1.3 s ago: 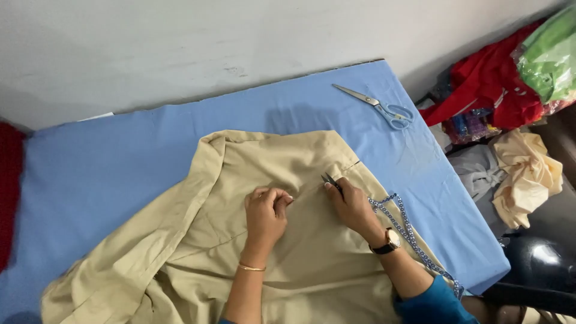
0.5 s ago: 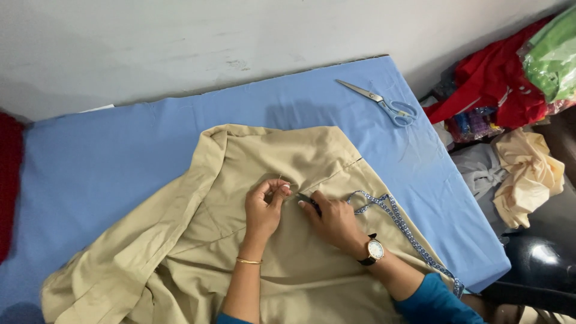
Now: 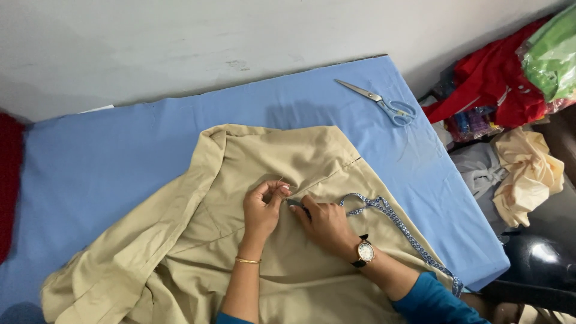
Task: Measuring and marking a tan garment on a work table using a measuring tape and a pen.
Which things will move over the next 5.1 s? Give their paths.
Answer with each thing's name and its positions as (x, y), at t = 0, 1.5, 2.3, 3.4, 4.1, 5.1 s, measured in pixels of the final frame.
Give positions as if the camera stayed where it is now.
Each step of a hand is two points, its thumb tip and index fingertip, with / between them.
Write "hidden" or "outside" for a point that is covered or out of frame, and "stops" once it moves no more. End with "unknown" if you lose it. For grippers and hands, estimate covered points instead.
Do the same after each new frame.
black thread snips on a blue patterned strap: (298, 204) (296, 201) (294, 202) (308, 194) (298, 205) (305, 190)
left hand: (287, 185)/(287, 187) (282, 192)/(279, 194) (284, 191)/(280, 194) (285, 207)/(277, 201) (265, 195)/(266, 201) (245, 176)/(245, 180)
right hand: (295, 208)/(309, 212) (292, 205)/(306, 212) (292, 207)/(304, 212) (304, 197)/(316, 201) (294, 207)/(305, 213) (301, 194)/(311, 199)

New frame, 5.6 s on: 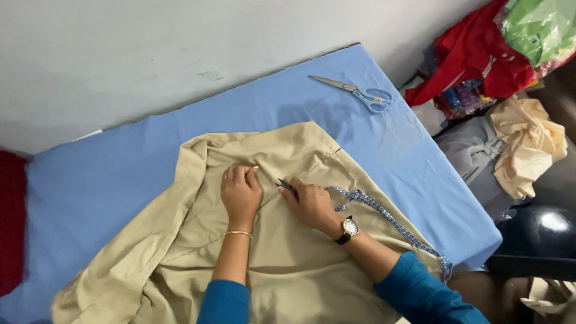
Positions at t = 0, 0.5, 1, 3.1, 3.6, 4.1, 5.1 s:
tan shirt: (248, 236) hidden hidden hidden (279, 246) (269, 261) (261, 270)
black thread snips on a blue patterned strap: (287, 186) (291, 180) (289, 182) hidden (471, 142) (413, 197) (291, 266)

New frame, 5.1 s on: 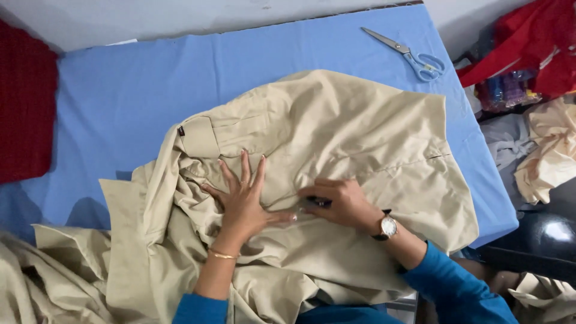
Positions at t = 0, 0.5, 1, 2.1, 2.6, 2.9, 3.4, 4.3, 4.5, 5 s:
black thread snips on a blue patterned strap: (316, 202) (333, 229) (369, 141) (324, 160) (416, 266) (395, 208) (370, 169) (337, 152) (327, 163) (370, 173)
left hand: (297, 222)/(263, 158) (297, 227)/(273, 176) (299, 233)/(266, 174) stops
right hand: (303, 208)/(300, 194) (328, 236)/(313, 223) (347, 146)/(346, 129) (309, 162)/(314, 158) (395, 276)/(414, 276) (365, 214)/(364, 195) (350, 171)/(352, 170) (322, 154)/(330, 153) (316, 160)/(317, 159) (357, 176)/(357, 181)

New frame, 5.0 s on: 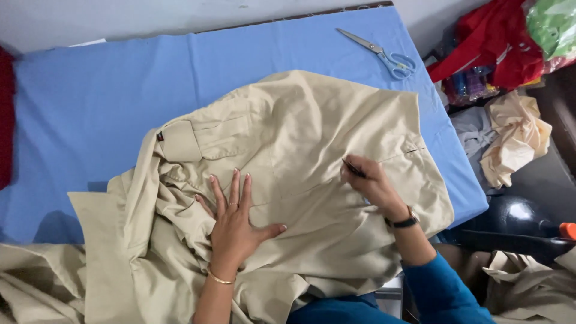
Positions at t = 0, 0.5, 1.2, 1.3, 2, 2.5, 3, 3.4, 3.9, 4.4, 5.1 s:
black thread snips on a blue patterned strap: (354, 169) (384, 187) (344, 144) (344, 141) (337, 147) (337, 143) (344, 138) (360, 137) (347, 143) (347, 160) (311, 156)
left hand: (287, 230)/(247, 175) (330, 190)/(318, 155) (334, 175)/(296, 125) (334, 175)/(296, 126) (331, 172)/(304, 132) (320, 153)/(321, 154) (356, 206)/(349, 189) (347, 201)/(348, 207) (357, 220)/(363, 187) (342, 250)/(351, 218) (338, 250)/(347, 218)
right hand: (342, 173)/(342, 178) (356, 189)/(351, 183) (332, 149)/(330, 137) (331, 149)/(330, 133) (329, 153)/(333, 143) (328, 147)/(333, 142) (334, 146)/(341, 128) (348, 145)/(350, 138) (332, 144)/(339, 142) (328, 164)/(334, 162) (300, 156)/(299, 152)

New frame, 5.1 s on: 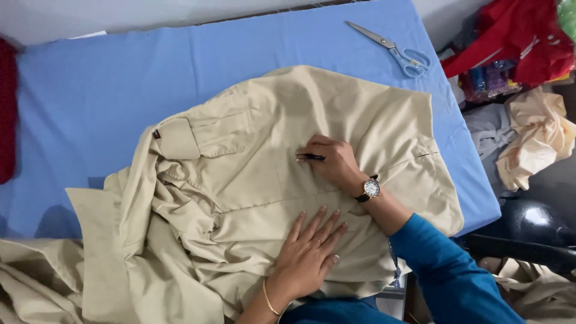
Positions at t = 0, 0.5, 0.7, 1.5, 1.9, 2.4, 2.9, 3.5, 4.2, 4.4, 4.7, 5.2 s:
black thread snips on a blue patterned strap: (311, 157) (328, 148) (380, 225) (324, 202) (313, 183) (309, 183) (308, 185) (308, 186) (315, 199) (305, 204) (291, 204) (289, 204)
left hand: (337, 256)/(347, 224) (289, 212)/(278, 191) (290, 204)/(281, 193) (287, 200)/(281, 196) (276, 193)/(271, 199) (289, 198)/(282, 197) (279, 196)/(275, 201) (281, 188)/(274, 197) (276, 196)/(273, 202) (274, 196)/(272, 202) (276, 199)/(272, 204) (280, 203)/(275, 209)
right hand: (300, 157)/(300, 153) (321, 155)/(323, 152) (363, 228)/(365, 236) (306, 206)/(318, 215) (298, 185)/(300, 194) (294, 186)/(296, 193) (293, 186)/(297, 194) (294, 187)/(300, 196) (300, 207)/(308, 198) (297, 210)/(303, 204) (291, 212)/(302, 211) (290, 210)/(303, 216)

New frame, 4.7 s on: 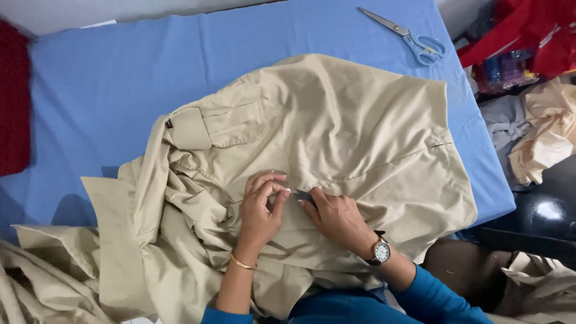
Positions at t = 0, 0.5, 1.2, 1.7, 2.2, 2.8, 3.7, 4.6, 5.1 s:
black thread snips on a blue patterned strap: (303, 196) (301, 196) (323, 183) (326, 179) (324, 179) (299, 170) (315, 152) stops
left hand: (289, 190)/(285, 196) (293, 194)/(288, 200) (290, 192)/(286, 191) (292, 174)/(290, 171) (293, 160)/(291, 163) (284, 160)/(279, 164) (274, 121)/(272, 119) (242, 122)/(253, 134) unknown
right hand: (304, 204)/(314, 203) (302, 202)/(315, 208) (325, 187)/(322, 198) (329, 183)/(326, 198) (328, 185)/(326, 200) (300, 179)/(308, 174) (310, 155)/(312, 163) (307, 158)/(310, 166) (306, 157)/(316, 167)

